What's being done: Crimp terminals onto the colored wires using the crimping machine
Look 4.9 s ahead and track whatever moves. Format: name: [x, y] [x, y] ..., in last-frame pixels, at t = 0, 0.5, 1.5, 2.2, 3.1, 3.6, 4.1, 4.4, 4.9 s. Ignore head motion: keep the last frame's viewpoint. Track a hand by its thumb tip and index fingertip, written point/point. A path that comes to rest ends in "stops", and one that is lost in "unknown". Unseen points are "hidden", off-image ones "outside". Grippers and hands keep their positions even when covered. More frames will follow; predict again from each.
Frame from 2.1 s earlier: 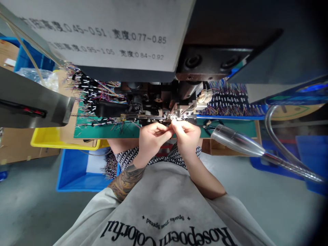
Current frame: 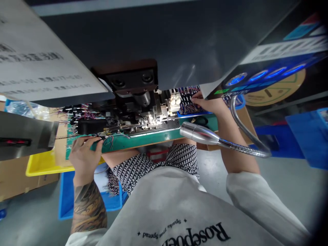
short black cable with colored wires: [103, 138] [95, 147] [153, 141] [154, 142] [153, 143] [153, 144] [154, 145] [154, 147] [155, 148]
left hand: [101, 141]/[99, 139] [95, 148]/[97, 147] [154, 145]/[154, 140] [155, 149]/[155, 146] [152, 147]/[152, 144] [154, 149]/[154, 140] [155, 150]/[156, 144] [155, 151]/[157, 148] [154, 151]/[157, 149]

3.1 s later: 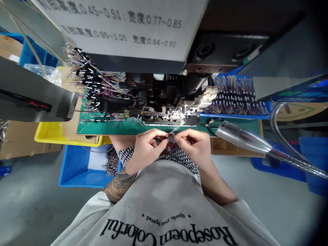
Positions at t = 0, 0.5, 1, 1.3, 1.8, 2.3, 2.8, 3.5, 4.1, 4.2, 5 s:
short black cable with colored wires: [170, 135] [170, 137] [172, 138] [171, 140] [172, 141] [172, 140] [175, 138] [173, 136] [171, 127] [171, 126] [170, 124]
left hand: [168, 139]/[168, 136] [170, 142]/[171, 133] [170, 142]/[172, 137] [171, 143]/[173, 141] [170, 143]/[174, 142] [170, 145]/[172, 138] [178, 145]/[175, 144] [177, 142]/[172, 145] [173, 128]/[172, 129] stops
right hand: [175, 136]/[176, 141] [179, 135]/[178, 139] [178, 133]/[176, 136] [177, 134]/[175, 136] [174, 135]/[173, 137] [178, 134]/[179, 137] [177, 135]/[179, 138] [171, 132]/[172, 136] [173, 124]/[170, 124] [174, 123]/[170, 124] [174, 117]/[171, 126]

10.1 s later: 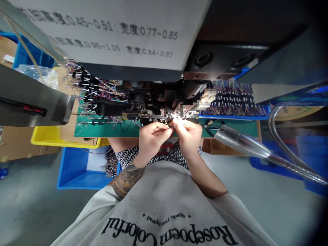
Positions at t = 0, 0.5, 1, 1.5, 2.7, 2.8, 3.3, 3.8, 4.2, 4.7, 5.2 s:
short black cable with colored wires: [170, 126] [169, 126] [170, 125] [171, 126] [171, 126] [171, 126] [171, 126] [171, 127] [165, 134] [196, 118] [221, 105]
left hand: [173, 130]/[169, 130] [173, 131]/[169, 131] [171, 128]/[168, 129] [175, 130]/[172, 131] [173, 130]/[171, 131] [172, 129]/[170, 131] [175, 131]/[172, 131] [176, 134]/[173, 130] [168, 132]/[166, 132] [119, 130]/[117, 128] [107, 123]/[105, 120]
right hand: [174, 119]/[170, 126] [174, 123]/[171, 127] [174, 121]/[170, 124] [175, 123]/[172, 128] [175, 120]/[171, 127] [175, 120]/[171, 126] [174, 122]/[170, 127] [173, 123]/[170, 125] [165, 148]/[167, 142] [231, 144]/[228, 140] [216, 99]/[219, 103]

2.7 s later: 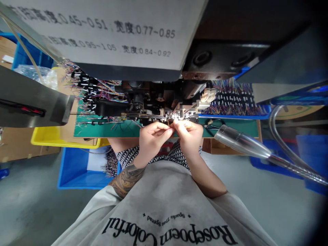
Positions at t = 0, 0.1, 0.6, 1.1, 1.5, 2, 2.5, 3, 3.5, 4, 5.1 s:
short black cable with colored wires: [171, 126] [171, 126] [171, 127] [171, 128] [164, 134] [196, 118] [221, 105] [221, 103] hidden hidden hidden
short black cable with colored wires: hidden hidden hidden hidden hidden [102, 122] [99, 118] [101, 121] [143, 141] [168, 141] [168, 128]
left hand: [173, 130]/[171, 131] [172, 129]/[170, 131] [175, 131]/[171, 131] [176, 134]/[173, 130] [168, 132]/[166, 133] [119, 131]/[117, 128] [107, 123]/[105, 120] [99, 124]/[101, 122] [141, 145]/[140, 144] [170, 144]/[166, 142] [172, 133]/[171, 132]
right hand: [175, 120]/[171, 128] [174, 120]/[171, 127] [174, 122]/[170, 127] [173, 124]/[170, 125] [165, 148]/[167, 142] [231, 144]/[229, 140] [216, 98]/[219, 103] [220, 96]/[222, 99] [210, 125]/[208, 125] [189, 129]/[176, 128] [169, 127]/[167, 126]

